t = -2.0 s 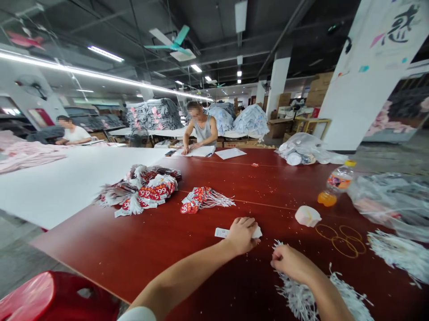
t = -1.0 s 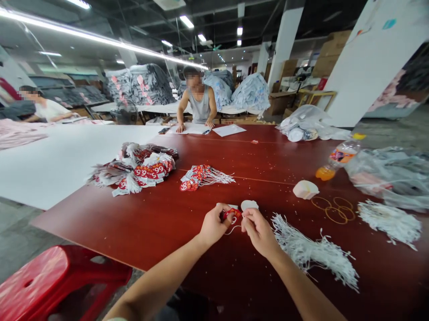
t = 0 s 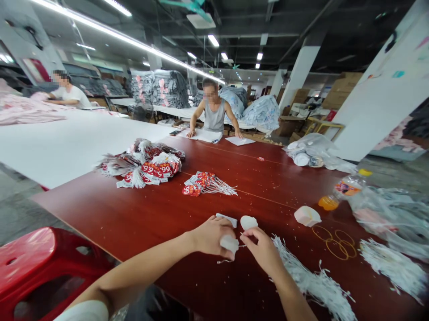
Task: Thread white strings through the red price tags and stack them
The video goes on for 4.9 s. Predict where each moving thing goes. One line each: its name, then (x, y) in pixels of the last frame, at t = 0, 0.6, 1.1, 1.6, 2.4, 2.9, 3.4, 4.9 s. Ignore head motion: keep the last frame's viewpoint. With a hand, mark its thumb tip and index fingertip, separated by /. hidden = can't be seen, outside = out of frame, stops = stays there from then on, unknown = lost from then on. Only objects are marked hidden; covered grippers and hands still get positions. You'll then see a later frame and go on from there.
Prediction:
red price tag with white back: (229, 244) (224, 250) (224, 250) (224, 250) (224, 250) (224, 250) (233, 269) (199, 176)
white string: (236, 252) (228, 255) (229, 269) (229, 266) (232, 268) (238, 277) (245, 272) (217, 184)
small white barcode label: (227, 219) (224, 223) (223, 222) (223, 222) (238, 233) (244, 240) (221, 279) (187, 169)
left hand: (233, 252)/(238, 235) (227, 230)/(227, 223) (225, 224)/(225, 222) (227, 222)/(227, 221) (236, 235)/(238, 234) unknown
right hand: (243, 235)/(243, 237) (236, 238)/(236, 241) (230, 251)/(230, 255) (235, 236)/(234, 239) (242, 237)/(241, 242) (238, 241)/(239, 237) (270, 276)/(272, 282) (201, 172)/(203, 171)

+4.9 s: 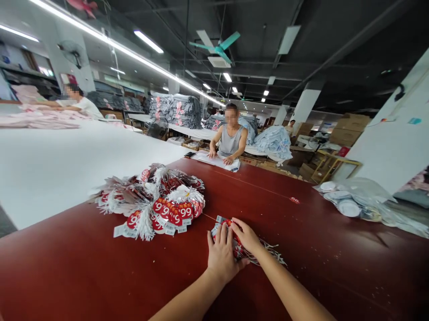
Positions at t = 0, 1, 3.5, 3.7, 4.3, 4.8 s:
left hand: (247, 256)/(234, 226) (244, 239)/(240, 230) outside outside outside outside
right hand: (234, 223)/(233, 219) outside outside outside outside outside

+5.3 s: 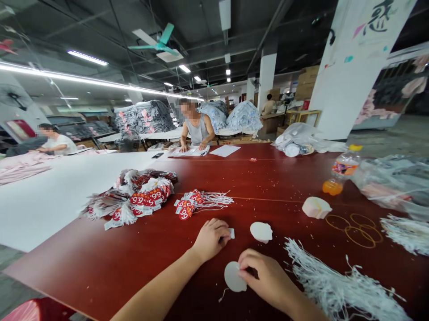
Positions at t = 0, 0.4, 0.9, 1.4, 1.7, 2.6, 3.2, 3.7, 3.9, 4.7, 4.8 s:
red price tag with white back: (235, 276) (235, 276) (235, 276) (235, 276) (235, 276) (237, 290) (184, 210) hidden hidden hidden hidden
white string: (225, 292) (223, 289) (226, 289) (227, 288) (226, 288) (247, 256) (205, 204) hidden hidden hidden hidden
small white barcode label: (229, 234) (226, 238) (231, 240) (234, 249) (235, 249) (231, 282) (173, 205) hidden hidden hidden hidden
red price tag with white back: (261, 232) (261, 232) (261, 232) (261, 232) (261, 232) (261, 232) (261, 232) (261, 232) (261, 232) (270, 233) (262, 229)
white string: hidden hidden hidden hidden hidden hidden hidden hidden (282, 263) (242, 286) (243, 286)
left hand: (228, 238)/(230, 236) (231, 246)/(229, 239) (228, 238)/(228, 239) (235, 251)/(235, 250) (235, 250)/(235, 251) (229, 288)/(238, 284) (176, 207)/(173, 201) (201, 201)/(189, 192) (216, 209)/(213, 202) (271, 232)/(267, 231) (268, 232)/(263, 231)
right hand: (243, 272)/(241, 274) (240, 272)/(238, 274) (240, 263)/(241, 266) (247, 252)/(249, 260) (248, 254)/(251, 262) (266, 223)/(265, 223) (212, 200)/(212, 198) (288, 258)/(289, 259) (282, 261)/(286, 267) (244, 291)/(240, 292) (244, 284)/(244, 286)

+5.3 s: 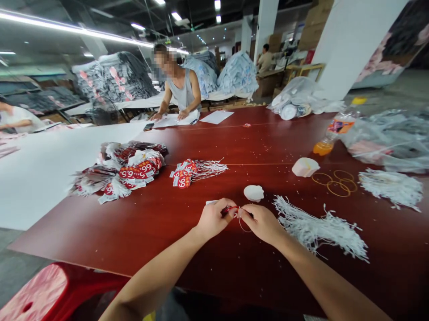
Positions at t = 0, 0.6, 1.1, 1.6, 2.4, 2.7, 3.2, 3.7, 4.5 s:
red price tag with white back: (232, 210) (234, 213) (237, 226) (240, 231) (240, 231) (240, 231) (249, 231) (210, 203) hidden
white string: (242, 226) (243, 228) (246, 217) (237, 224) (244, 210) (243, 209) (255, 228) (227, 195) hidden
small white barcode label: (212, 203) (212, 203) (212, 203) (221, 207) (235, 204) (235, 208) (249, 233) (198, 206) hidden
left hand: (234, 209)/(236, 207) (235, 210)/(238, 211) (242, 241)/(241, 214) (220, 214)/(219, 208) (236, 207)/(234, 206) (237, 210)/(237, 209) (248, 236)/(247, 233) (199, 201)/(205, 199) (198, 173)/(198, 168)
right hand: (240, 210)/(247, 222) (240, 210)/(243, 222) (245, 208)/(245, 211) (238, 229)/(238, 231) (246, 207)/(250, 216) (244, 208)/(249, 217) (253, 217)/(253, 224) (254, 184)/(255, 177) (280, 212)/(281, 215)

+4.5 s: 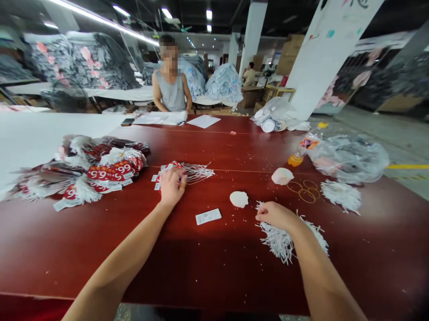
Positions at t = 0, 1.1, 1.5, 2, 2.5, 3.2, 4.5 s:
red price tag with white back: (239, 199) (218, 211) (220, 219) (225, 224) (231, 239) (231, 239) (238, 243)
white string: (259, 213) (233, 244) (229, 241) (228, 242) (229, 229) (231, 214) (250, 234)
small white barcode label: (208, 217) (208, 217) (208, 217) (208, 217) (214, 215) (223, 218) (243, 238)
left hand: (186, 177)/(186, 172) (218, 209)/(216, 208) (220, 217)/(221, 215) (227, 227)/(227, 225) (214, 217)/(216, 216) (226, 217)/(229, 214) (241, 253)/(241, 242)
right hand: (262, 217)/(263, 219) (235, 224)/(235, 231) (232, 220)/(237, 228) (231, 221)/(229, 224) (232, 228)/(232, 229) (235, 215)/(237, 225) (266, 215)/(267, 226)

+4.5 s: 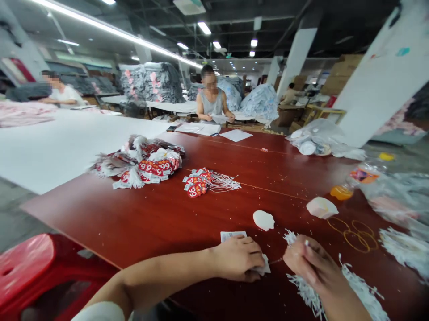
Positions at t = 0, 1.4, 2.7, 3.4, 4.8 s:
red price tag with white back: (263, 220) hidden (249, 236) (260, 258) (251, 262)
white string: hidden (293, 250) (265, 252) (274, 254) (255, 237)
small white barcode label: (233, 235) (233, 235) hidden hidden (240, 227)
right hand: (301, 245)/(300, 258) (296, 262)/(297, 265) (264, 236)/(263, 229) (269, 232)/(268, 234) (255, 238)/(250, 246)

